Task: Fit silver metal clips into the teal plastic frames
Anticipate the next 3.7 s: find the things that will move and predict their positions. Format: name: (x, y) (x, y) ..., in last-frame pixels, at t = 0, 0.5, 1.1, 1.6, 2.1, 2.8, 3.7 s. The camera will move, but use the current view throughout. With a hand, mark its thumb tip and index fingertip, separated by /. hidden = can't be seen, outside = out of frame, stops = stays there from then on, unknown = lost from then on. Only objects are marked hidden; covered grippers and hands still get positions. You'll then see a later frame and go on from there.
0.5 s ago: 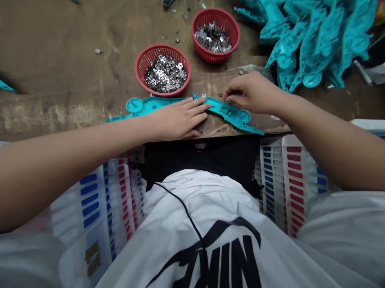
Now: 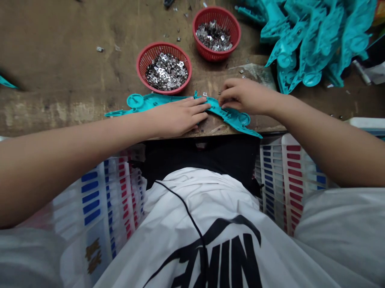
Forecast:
teal plastic frame: (194, 106) (179, 113) (186, 112) (185, 114) stops
small red and yellow screwdriver: (230, 95) (230, 95) hidden hidden hidden (216, 96) (235, 81)
left hand: (195, 126)/(207, 121) (193, 124)/(193, 121) (196, 115)/(198, 114) (195, 113)/(194, 115) (196, 113)/(195, 113) (196, 115)/(202, 110) (195, 114)/(203, 113)
right hand: (219, 106)/(216, 103) (228, 100)/(227, 101) (212, 112)/(211, 114) (214, 109)/(209, 113) (211, 108)/(205, 109) (208, 88)/(206, 81) (211, 118)/(202, 107)

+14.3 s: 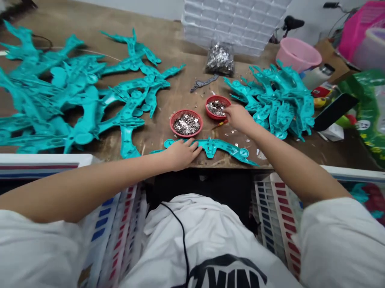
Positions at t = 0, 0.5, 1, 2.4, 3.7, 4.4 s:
teal plastic frame: (209, 147) (204, 146) (202, 150) (201, 151) (221, 117) (163, 133)
left hand: (192, 162)/(200, 150) (200, 146)/(203, 147) (200, 151)/(197, 153) (196, 161)/(203, 160) (201, 142)/(217, 132) (195, 146)/(216, 132)
right hand: (225, 115)/(220, 116) (224, 105)/(226, 108) (223, 141)/(227, 140) (220, 146)/(217, 146) (224, 136)/(214, 128) (222, 142)/(211, 135)

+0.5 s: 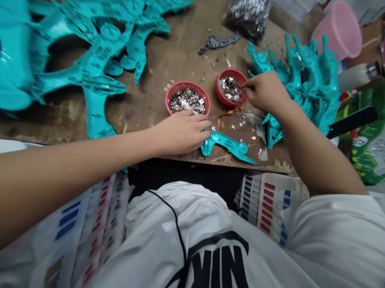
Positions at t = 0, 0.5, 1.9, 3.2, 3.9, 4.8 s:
teal plastic frame: (208, 142) (205, 145) (203, 145) (244, 113) (163, 125) (209, 135)
left hand: (202, 139)/(203, 138) (201, 146)/(195, 144) (192, 153)/(200, 152) (207, 139)/(231, 130) (199, 143)/(229, 130) (186, 140)/(196, 144)
right hand: (241, 88)/(241, 93) (228, 136)/(232, 134) (224, 140)/(219, 138) (236, 135)/(223, 119) (228, 137)/(216, 125) (231, 151)/(232, 153)

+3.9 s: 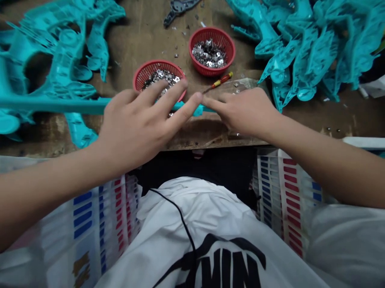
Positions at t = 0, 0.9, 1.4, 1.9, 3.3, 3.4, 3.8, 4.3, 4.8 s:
teal plastic frame: (111, 106) (194, 114) (197, 121) stops
left hand: (176, 123)/(204, 96) (173, 127)/(189, 130) (175, 110)/(182, 101) (171, 104)/(171, 104) (168, 98)/(176, 98) (168, 99)/(176, 99) (170, 103)/(176, 99) (175, 109)/(180, 108) (177, 111)/(182, 111)
right hand: (218, 112)/(203, 102) (230, 128)/(233, 130) (232, 110)/(229, 112) (225, 112)/(219, 115) (229, 111)/(221, 114) (228, 113)/(221, 117) (225, 116)/(224, 120) (223, 110)/(218, 108) (227, 111)/(221, 110)

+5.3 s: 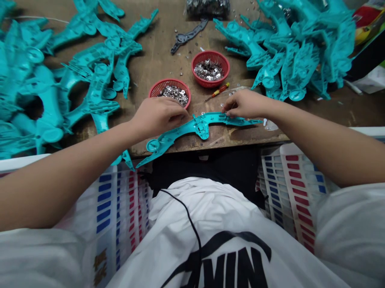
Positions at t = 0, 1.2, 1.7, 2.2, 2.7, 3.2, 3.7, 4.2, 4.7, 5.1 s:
teal plastic frame: (202, 125) (201, 125) (203, 125) (204, 135) (203, 135) (203, 135) (188, 133) stops
small red and yellow screwdriver: (220, 90) (220, 90) (220, 90) (220, 90) (220, 90) (220, 90) (216, 92) (221, 123) (218, 130) (216, 124)
left hand: (182, 116)/(187, 119) (191, 120)/(190, 114) (201, 133)/(206, 123) (187, 138)/(205, 138) (185, 138)/(205, 137) (185, 138)/(204, 137) (197, 140)/(203, 132) (197, 132)/(198, 127) (197, 134)/(201, 127) (198, 135)/(206, 127)
right hand: (224, 117)/(220, 114) (219, 113)/(219, 114) (209, 121)/(206, 126) (221, 122)/(221, 128) (219, 129)/(217, 133) (221, 129)/(220, 134) (215, 95)/(209, 93) (214, 124)/(213, 125) (213, 130)/(214, 133) (218, 126)/(216, 129)

